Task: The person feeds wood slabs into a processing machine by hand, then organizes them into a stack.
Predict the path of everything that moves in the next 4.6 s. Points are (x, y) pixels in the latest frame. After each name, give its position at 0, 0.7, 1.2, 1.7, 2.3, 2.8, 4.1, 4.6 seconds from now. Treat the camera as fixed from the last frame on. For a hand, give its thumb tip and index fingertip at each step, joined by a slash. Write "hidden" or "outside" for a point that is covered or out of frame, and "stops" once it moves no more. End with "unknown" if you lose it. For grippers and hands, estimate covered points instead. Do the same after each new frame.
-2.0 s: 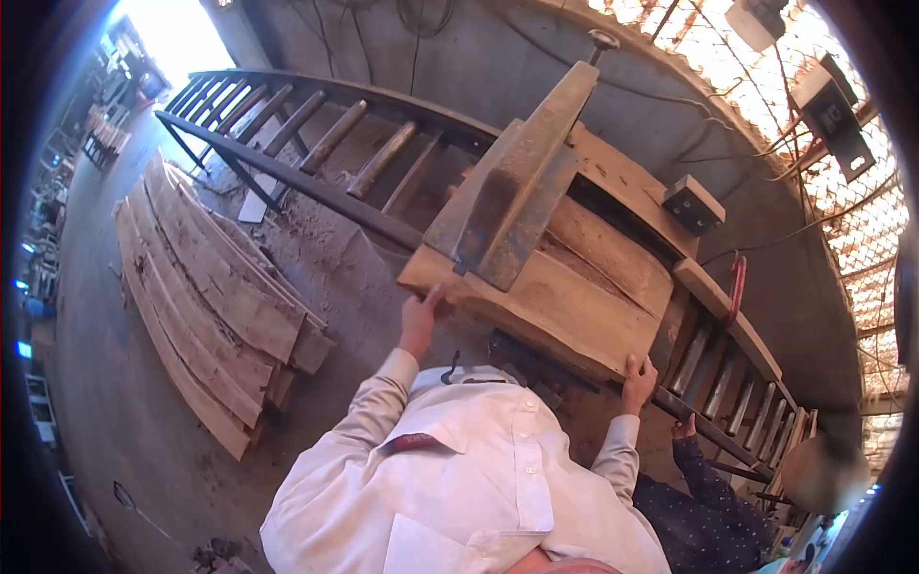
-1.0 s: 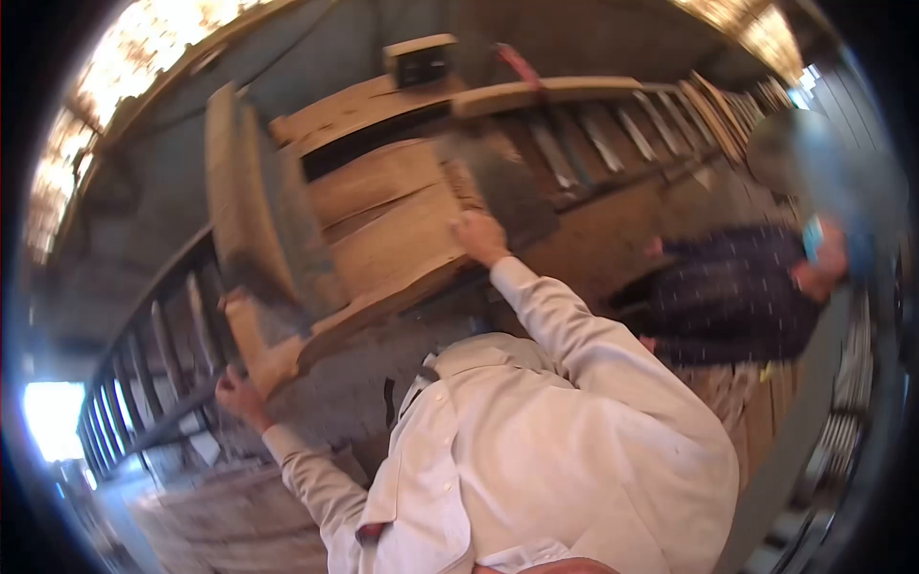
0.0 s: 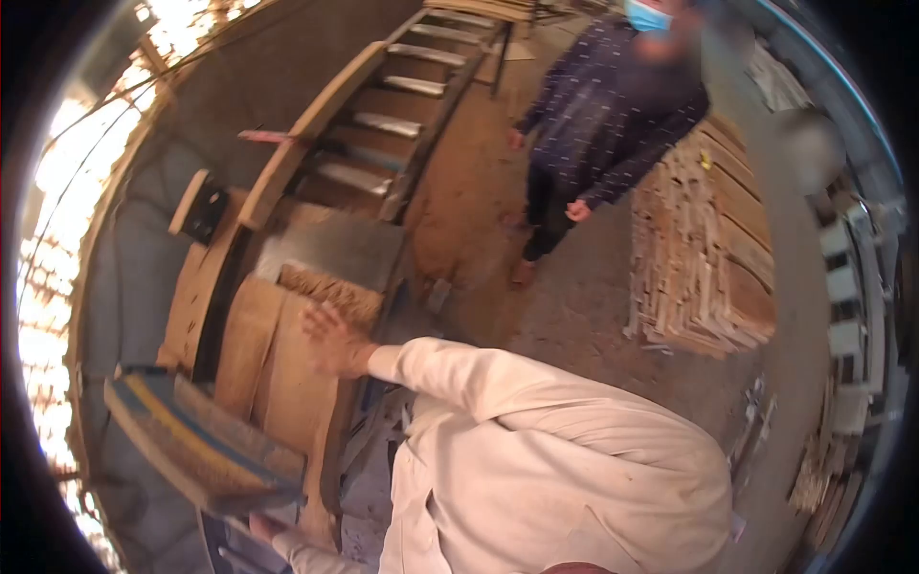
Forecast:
short wide cracked wood slab: (284, 402) (285, 405) (352, 406) (427, 345) (354, 338) (366, 316) (355, 208) (392, 296)
left hand: (246, 501)/(258, 504) (304, 537)/(314, 536) (371, 547)/(381, 539) (428, 550)/(408, 550) (363, 561)/(338, 565) (358, 551)/(336, 555) (175, 365)/(180, 389) (252, 322)/(253, 353)
right hand: (312, 368)/(304, 330) (306, 330)/(319, 306) (398, 318)/(407, 299) (461, 212)/(447, 214) (438, 173)/(421, 184) (425, 202)/(404, 191) (464, 123)/(450, 134) (464, 169)/(467, 188)

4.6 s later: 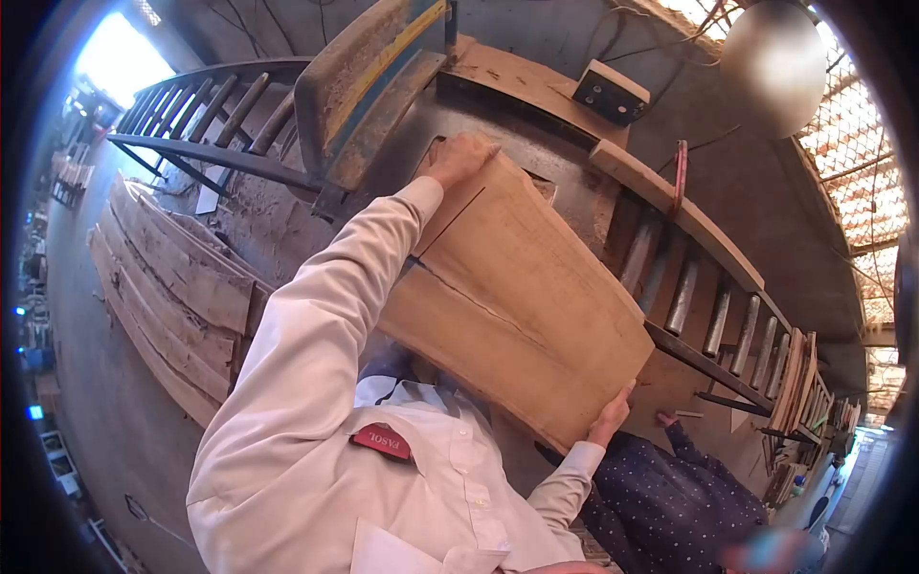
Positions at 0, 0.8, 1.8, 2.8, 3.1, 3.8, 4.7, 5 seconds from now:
short wide cracked wood slab: (514, 301) (495, 280) (477, 206) (490, 195) (486, 193) (446, 197) (461, 187) (476, 194)
left hand: (499, 148)/(466, 144) (374, 299)/(376, 301) (336, 240)/(343, 243) (382, 217)/(384, 230) (383, 217)/(387, 232) (367, 227)/(384, 245) (374, 219)/(391, 236) (380, 220)/(392, 237)
right hand: (633, 381)/(614, 380) (625, 348)/(605, 349) (565, 262)/(587, 257) (547, 270)/(584, 250) (548, 269)/(583, 249) (537, 269)/(575, 252) (539, 269)/(580, 255) (540, 270)/(587, 257)

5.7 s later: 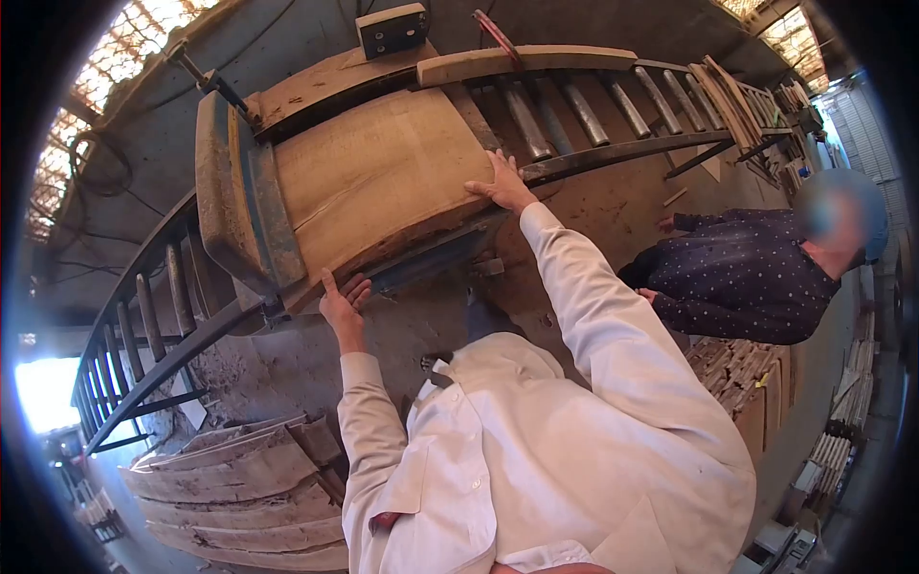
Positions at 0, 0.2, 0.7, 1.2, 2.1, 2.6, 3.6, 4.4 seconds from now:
short wide cracked wood slab: (373, 187) (372, 184) (396, 170) (388, 174) (360, 175) (308, 223) (453, 197) (591, 133)
left hand: (323, 269)/(342, 276) (324, 268)/(343, 275) (334, 262)/(346, 265) (339, 260)/(351, 266) (339, 258)/(351, 259) (311, 293)/(320, 288) (385, 315)/(392, 310) (549, 214)/(543, 213)
right hand: (465, 187)/(487, 149) (466, 187)/(490, 150) (487, 180)/(505, 158) (529, 142)/(546, 144) (488, 166)/(491, 154) (502, 232)/(498, 229) (518, 237)/(508, 239) (607, 176)/(613, 171)

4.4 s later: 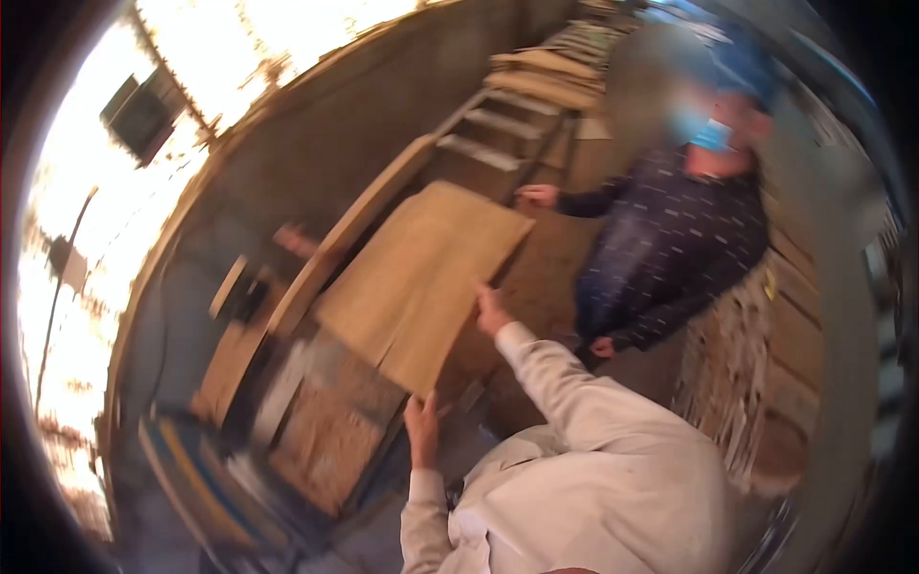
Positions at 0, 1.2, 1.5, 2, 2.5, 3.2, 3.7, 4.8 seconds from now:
short wide cracked wood slab: (421, 280) (401, 314) (401, 314) hidden hidden hidden hidden hidden
left hand: (432, 390)/(433, 385) outside outside outside outside outside outside outside
right hand: (472, 290)/(475, 278) (400, 373)/(401, 366) (476, 508)/(483, 505) (487, 558)/(490, 550) outside outside outside outside

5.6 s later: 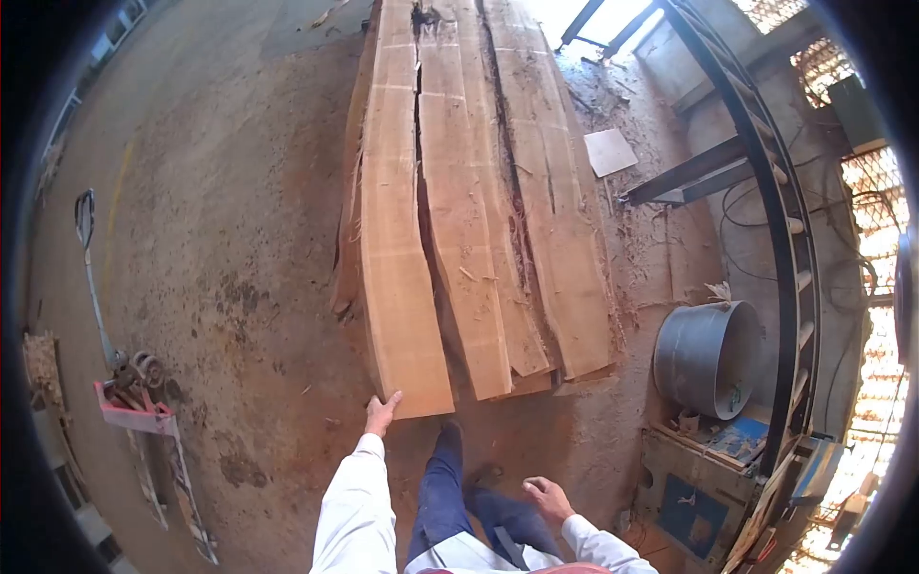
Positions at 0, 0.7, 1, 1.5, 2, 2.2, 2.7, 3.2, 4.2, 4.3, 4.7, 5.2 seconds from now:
long forked wood slab with knot hole: (419, 158) (461, 168) (473, 160) (459, 170) (492, 162) (553, 145) (692, 184) (785, 234) (826, 265) (826, 271) (820, 265) (751, 197)
left hand: (401, 391)/(376, 395) (442, 413)/(422, 421) (453, 409)/(432, 418) (436, 413)/(418, 418) (446, 412)/(433, 413) (476, 422)/(463, 422) (594, 514)/(571, 513) (728, 477)/(713, 479) (813, 429)/(807, 432) (811, 430)/(802, 434) (811, 433)/(798, 447) (746, 402)/(733, 409)
right hand: (527, 486)/(526, 484) (528, 537)/(524, 537) (524, 485)/(519, 487) (518, 397)/(495, 398) (553, 383)/(536, 388) (608, 385)/(592, 382) (713, 445)/(695, 441) (798, 406)/(788, 401) (855, 378)/(850, 372) (856, 380)/(852, 374) (854, 379)/(850, 373) (848, 372)/(843, 378)

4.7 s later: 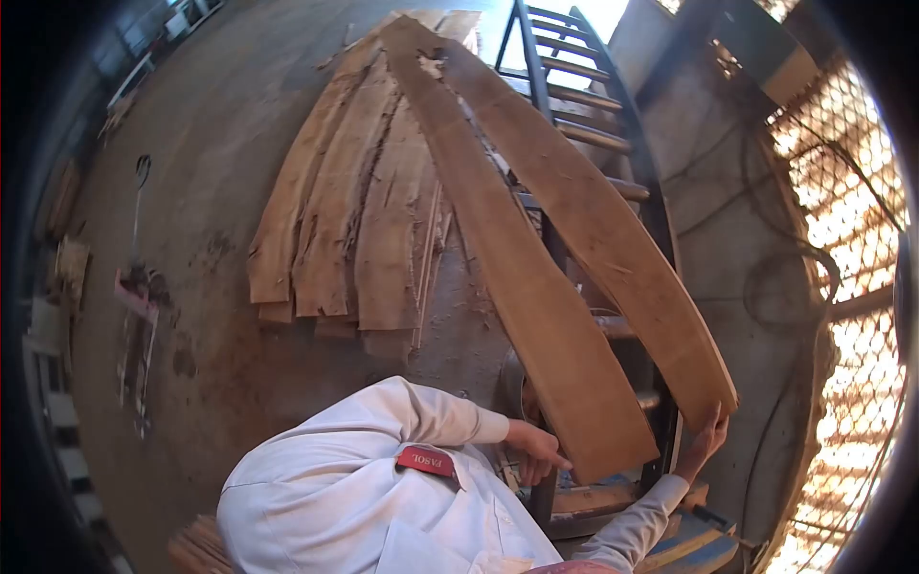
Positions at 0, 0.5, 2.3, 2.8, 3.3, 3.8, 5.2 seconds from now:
long forked wood slab with knot hole: (510, 179) (485, 153) (480, 84) (456, 72) (453, 91) (445, 79) (441, 50)
left hand: (568, 462)/(544, 476) (370, 322)/(376, 336) (535, 115)/(536, 94) (520, 107)/(531, 83) (417, 55)/(409, 57) (404, 65)/(400, 75) (403, 46)/(405, 58)
right hand: (721, 403)/(721, 395) (722, 395)/(725, 412) (691, 246)/(712, 254) (538, 117)/(569, 118) (528, 118)/(567, 118) (529, 123)/(568, 120) (456, 30)/(465, 39)

